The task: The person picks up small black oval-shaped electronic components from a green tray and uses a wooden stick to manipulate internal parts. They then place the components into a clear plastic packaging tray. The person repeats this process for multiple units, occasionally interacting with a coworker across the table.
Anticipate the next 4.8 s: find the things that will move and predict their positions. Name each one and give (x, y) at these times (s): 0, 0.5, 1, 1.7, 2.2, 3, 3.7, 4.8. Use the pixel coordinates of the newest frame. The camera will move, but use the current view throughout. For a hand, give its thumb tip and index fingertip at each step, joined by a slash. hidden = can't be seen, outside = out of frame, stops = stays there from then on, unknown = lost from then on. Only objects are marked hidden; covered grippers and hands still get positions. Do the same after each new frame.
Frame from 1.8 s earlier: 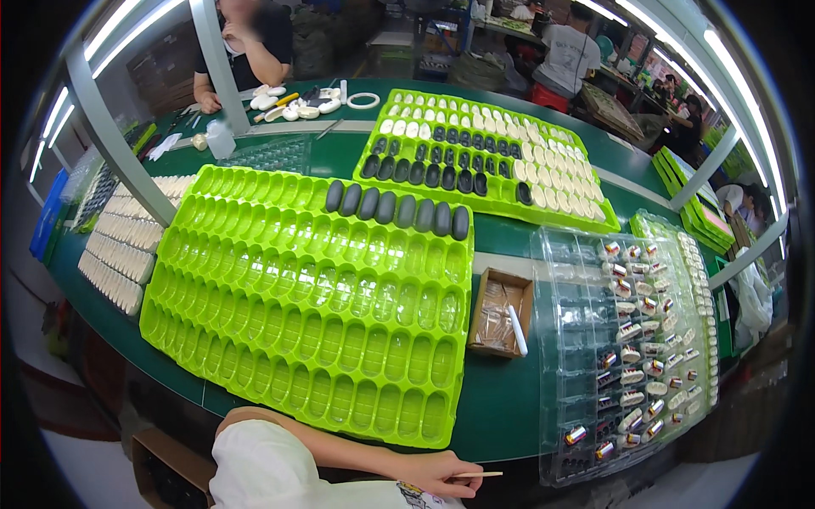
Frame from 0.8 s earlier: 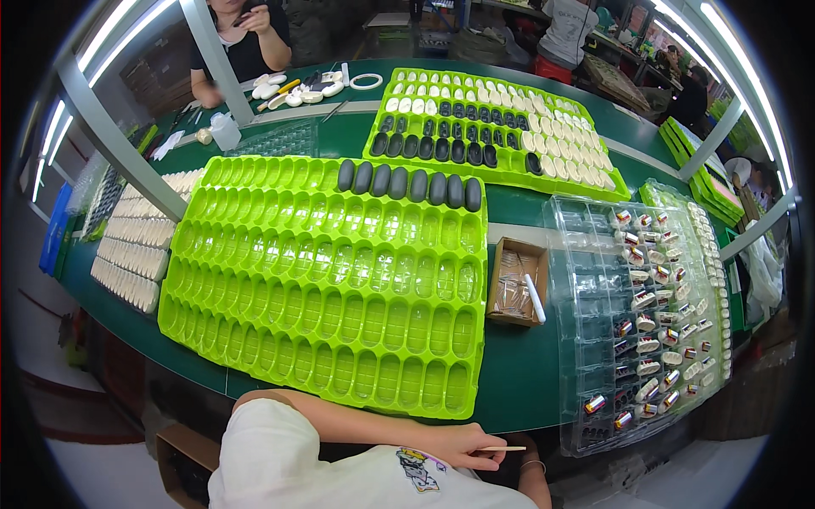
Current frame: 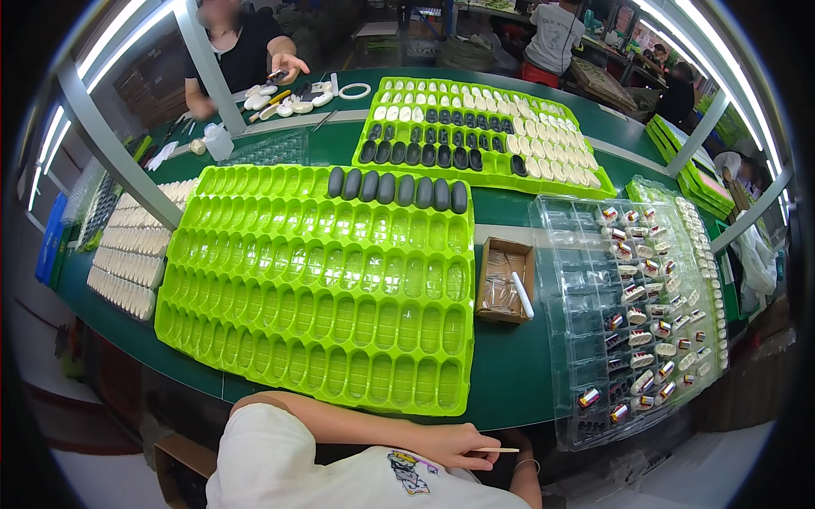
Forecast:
wooden stick: (486, 449) (487, 450) (488, 450) (484, 449) (466, 446) (465, 450) (485, 456) (489, 463)
black oval component with battery: (588, 398) (588, 398) (588, 398) (588, 398) (588, 398) (588, 400) (533, 365) (525, 356)
left hand: (491, 469)/(484, 464) (490, 468)/(484, 463) (491, 468)/(486, 463) (486, 465)/(483, 462) (472, 461)/(471, 458) (469, 465)/(467, 461) (486, 470)/(479, 463) (484, 473)/(479, 465)
right hand: (497, 424)/(501, 416) (495, 421)/(499, 414) (495, 420)/(498, 413) (513, 424)/(516, 414) (634, 441)/(639, 436) (594, 405)/(592, 396) (541, 375)/(549, 361) (523, 370)/(531, 355)

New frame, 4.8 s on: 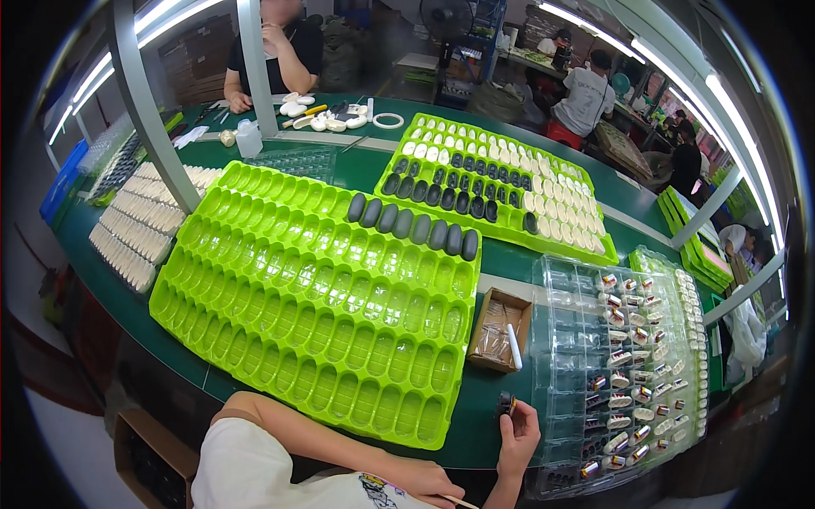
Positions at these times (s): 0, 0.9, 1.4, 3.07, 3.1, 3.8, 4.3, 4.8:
wooden stick: (456, 500) (451, 500) (455, 501) (433, 500) (432, 500) (433, 501) (438, 503) (442, 505)
left hand: (450, 508)/(445, 501) outside/(445, 501) outside/(445, 502) outside/(434, 503) (430, 508)/(433, 503) outside/(435, 505) outside/(436, 504) outside/(437, 505)

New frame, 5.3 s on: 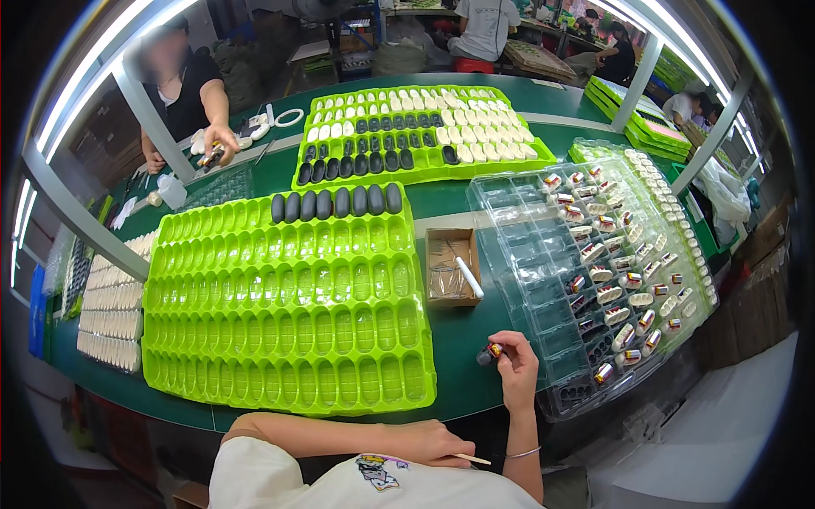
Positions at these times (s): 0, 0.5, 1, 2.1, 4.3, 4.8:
black oval component with battery: (490, 352) (494, 355) (496, 357) (494, 357) (569, 371) (569, 371)
right hand: (501, 357)/(496, 341) (504, 357)/(497, 342) (506, 356)/(498, 345) (505, 358)/(500, 346) (472, 363)/(463, 364) (471, 362)/(462, 364)

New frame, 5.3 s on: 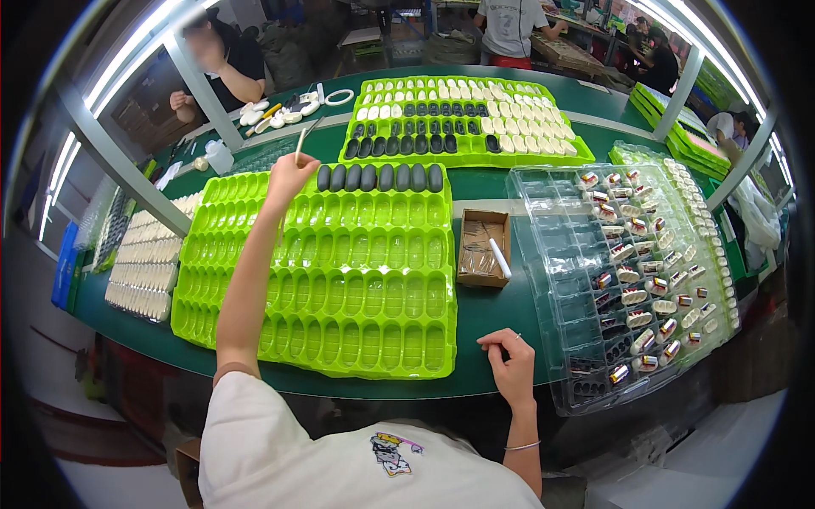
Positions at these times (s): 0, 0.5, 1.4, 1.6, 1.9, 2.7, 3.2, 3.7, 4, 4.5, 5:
wooden stick: (297, 155) (309, 161) (324, 199) (325, 198) (326, 198) (330, 202) (328, 202) (299, 188) (303, 182) (386, 138) (464, 176)
black oval component with smooth shell: (323, 178) (323, 178) (336, 158) (337, 158) (339, 159) (342, 159) (341, 160) (318, 168) (325, 179) stops
left hand: (319, 163)/(311, 164) (328, 176)/(315, 178) (322, 157)/(346, 144) (324, 158)/(347, 146) (326, 159)/(349, 146) (329, 160)/(352, 147) (328, 160)/(350, 148) (319, 163)/(308, 163) (324, 169)/(305, 166) (411, 131)/(405, 130) (506, 174)/(501, 171)

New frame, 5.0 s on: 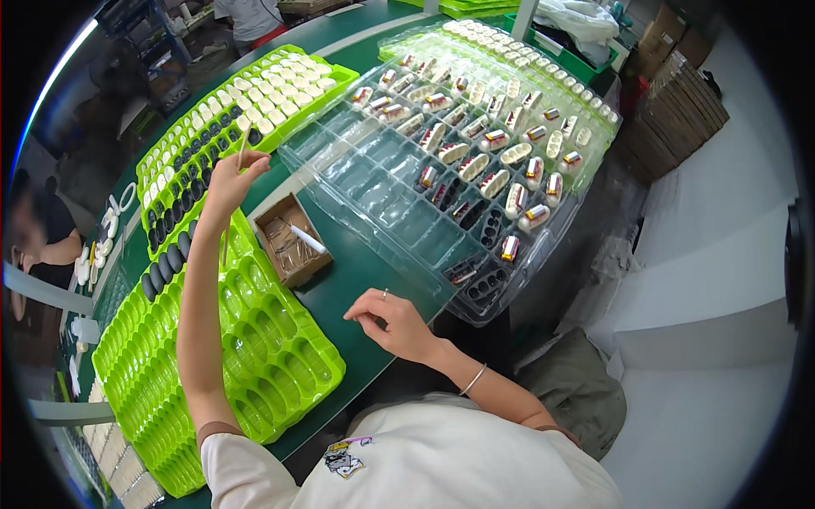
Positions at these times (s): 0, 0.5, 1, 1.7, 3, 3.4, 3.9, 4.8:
wooden stick: (232, 193) (320, 171) (418, 157) hidden hidden hidden (133, 334) (143, 338)
black oval component with battery: (427, 178) (427, 178) (416, 176) hidden hidden (397, 181) (393, 209) (393, 209)
black oval component with round holes: (490, 228) (490, 228) (490, 228) (490, 228) (437, 244) stops
left hand: (263, 160)/(262, 159) (426, 201)/(423, 194) (428, 187)/(414, 179) (418, 177)/(411, 168) (395, 198)/(392, 195) (388, 179)/(369, 180) (132, 313)/(133, 308) (146, 319)/(142, 312)
right hand: (364, 317)/(353, 315) (559, 247)/(563, 237) (520, 246)/(522, 238) (502, 232)/(489, 222) (468, 234)/(453, 221) (480, 232)/(470, 222) (349, 332)/(344, 332) (357, 332)/(350, 332)

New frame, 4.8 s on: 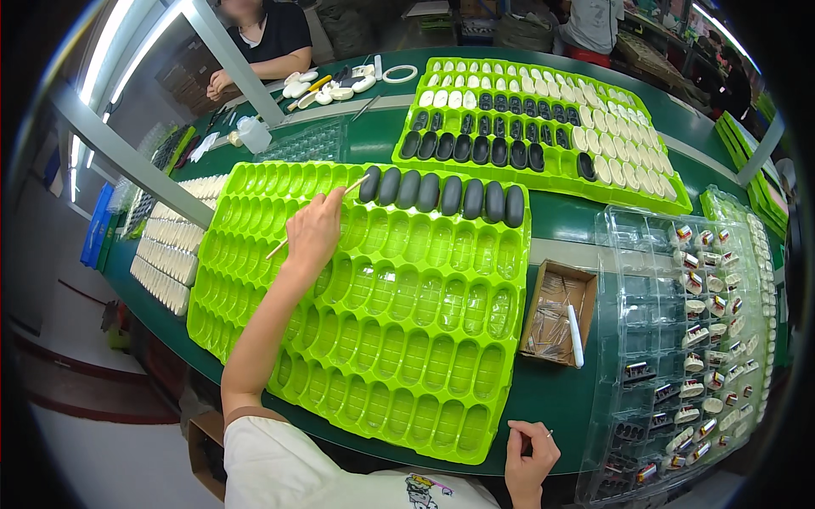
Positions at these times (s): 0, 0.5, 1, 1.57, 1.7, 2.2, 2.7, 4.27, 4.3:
wooden stick: (317, 215) (315, 217) (368, 288) (405, 390) (404, 392) (411, 408) (415, 401) outside outside
left hand: (338, 204)/(341, 193) (336, 202)/(339, 192) (397, 284)/(406, 266) (437, 401)/(467, 378) (432, 395)/(461, 371) (427, 412)/(460, 390) (430, 401)/(460, 380) outside outside
right hand: (518, 430)/(515, 427) (516, 431)/(515, 427) (518, 427)/(517, 424) (525, 424)/(523, 422) (523, 425)/(520, 423) (522, 428)/(519, 425) (518, 428)/(517, 424) (526, 467)/(530, 458) (536, 481)/(541, 471)

